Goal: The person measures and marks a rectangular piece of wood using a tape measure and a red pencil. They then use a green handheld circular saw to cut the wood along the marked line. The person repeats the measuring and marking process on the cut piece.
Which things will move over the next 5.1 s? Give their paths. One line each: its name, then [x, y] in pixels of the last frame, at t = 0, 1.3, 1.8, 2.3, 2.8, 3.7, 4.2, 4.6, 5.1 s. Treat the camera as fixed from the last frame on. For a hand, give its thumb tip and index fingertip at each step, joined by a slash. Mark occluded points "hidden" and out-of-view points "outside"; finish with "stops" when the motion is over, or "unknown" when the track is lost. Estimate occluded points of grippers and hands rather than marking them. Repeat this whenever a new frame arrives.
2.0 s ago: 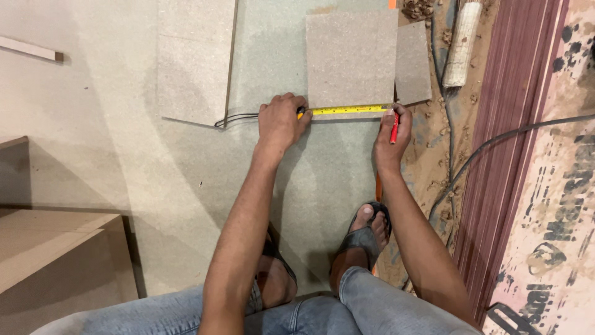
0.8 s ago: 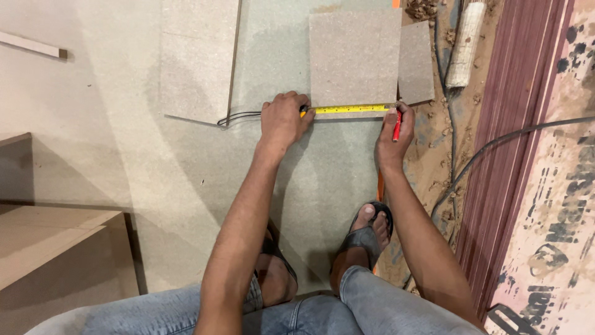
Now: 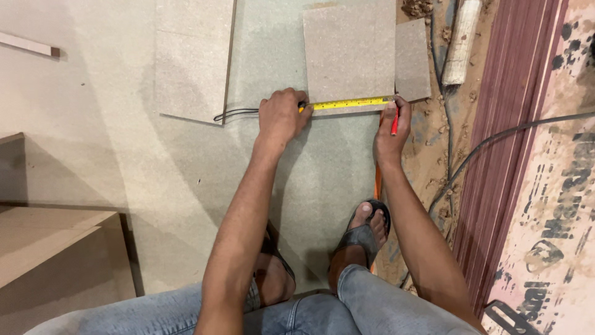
yellow tape measure: [302, 107] [300, 104] [300, 104] [300, 104] [297, 107] [289, 110] [288, 110] [272, 113] [269, 120]
red pencil: [395, 118] [400, 124] [389, 126] [406, 106] [413, 100] [391, 104] stops
rectangular fibreboard piece: [350, 58] [350, 53] [351, 54] [351, 54] [345, 56] [335, 57] stops
left hand: [312, 109]/[305, 104] [309, 105]/[303, 100] [309, 105]/[303, 100] [309, 105]/[303, 101] [306, 107]/[300, 104] [298, 108]/[294, 103] [299, 107]/[291, 99] [307, 108]/[305, 97] [315, 106]/[313, 99]
right hand: [392, 104]/[392, 97] [402, 112]/[402, 99] [378, 115]/[379, 107] [383, 106]/[382, 102] [394, 96]/[389, 92] [381, 96]/[378, 90] stops

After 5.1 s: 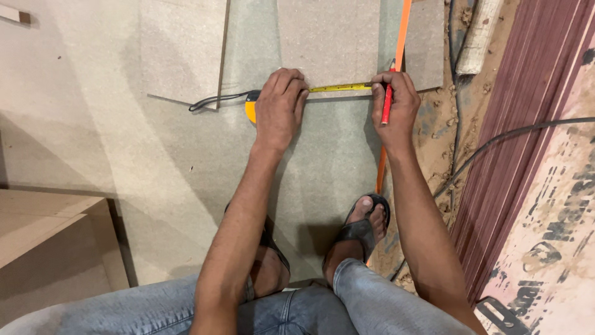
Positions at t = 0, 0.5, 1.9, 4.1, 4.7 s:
yellow tape measure: [255, 106] [253, 105] [252, 106] [243, 102] [252, 95]
red pencil: [389, 93] [390, 92] [393, 90] [371, 90] [396, 81]
left hand: [306, 92]/[304, 85] [305, 91]/[303, 84] [304, 90]/[302, 83] [286, 87]/[288, 78] [306, 81]/[303, 75]
right hand: [379, 82]/[379, 79] [382, 81]/[378, 78] [380, 80]/[376, 74] [369, 81]/[366, 71] [383, 71]/[379, 64]

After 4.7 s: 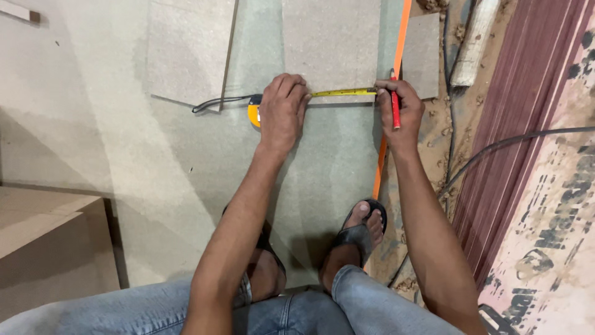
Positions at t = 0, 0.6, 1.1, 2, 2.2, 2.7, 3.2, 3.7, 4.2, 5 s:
red pencil: [395, 100] [395, 102] [394, 101] [395, 102] [393, 102] [392, 102] [392, 101] [469, 89] [479, 102] [392, 101]
right hand: [383, 90]/[378, 83] [383, 92]/[378, 86] [381, 92]/[377, 86] [381, 91]/[377, 86] [381, 93]/[378, 87] [381, 92]/[377, 84] [381, 92]/[377, 84] [480, 91]/[469, 79] [463, 94]/[462, 87] [381, 93]/[379, 85]

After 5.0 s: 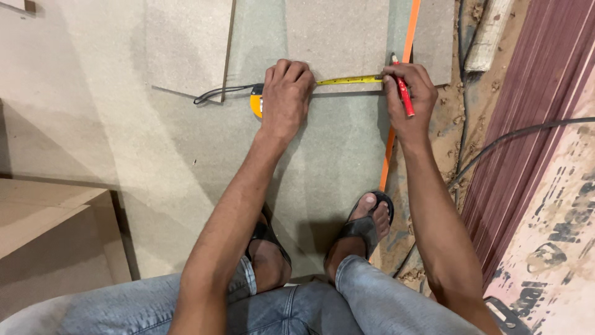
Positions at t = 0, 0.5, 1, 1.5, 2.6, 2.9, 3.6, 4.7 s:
red pencil: [403, 87] [402, 88] [406, 88] [387, 92] [389, 95] stops
right hand: [390, 77]/[388, 69] [390, 81]/[387, 72] [397, 75]/[391, 67] [367, 90]/[366, 85] [369, 92]/[366, 83] [369, 91]/[364, 82] [370, 90]/[365, 82] [371, 93]/[366, 88]

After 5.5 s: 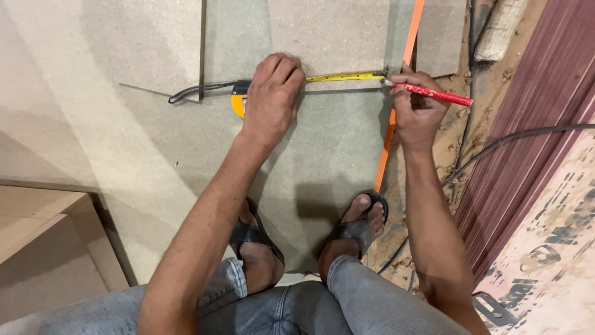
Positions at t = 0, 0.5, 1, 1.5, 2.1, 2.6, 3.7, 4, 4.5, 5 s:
red pencil: [428, 92] [424, 91] [425, 91] [431, 89] [422, 98] [410, 94] stops
right hand: [399, 85]/[396, 79] [395, 83]/[393, 79] [398, 83]/[394, 81] [403, 81]/[398, 76] [393, 87]/[397, 84] [384, 87]/[385, 81] [384, 87]/[385, 83] [386, 87]/[386, 84] [385, 86]/[386, 84] [381, 84]/[387, 82]

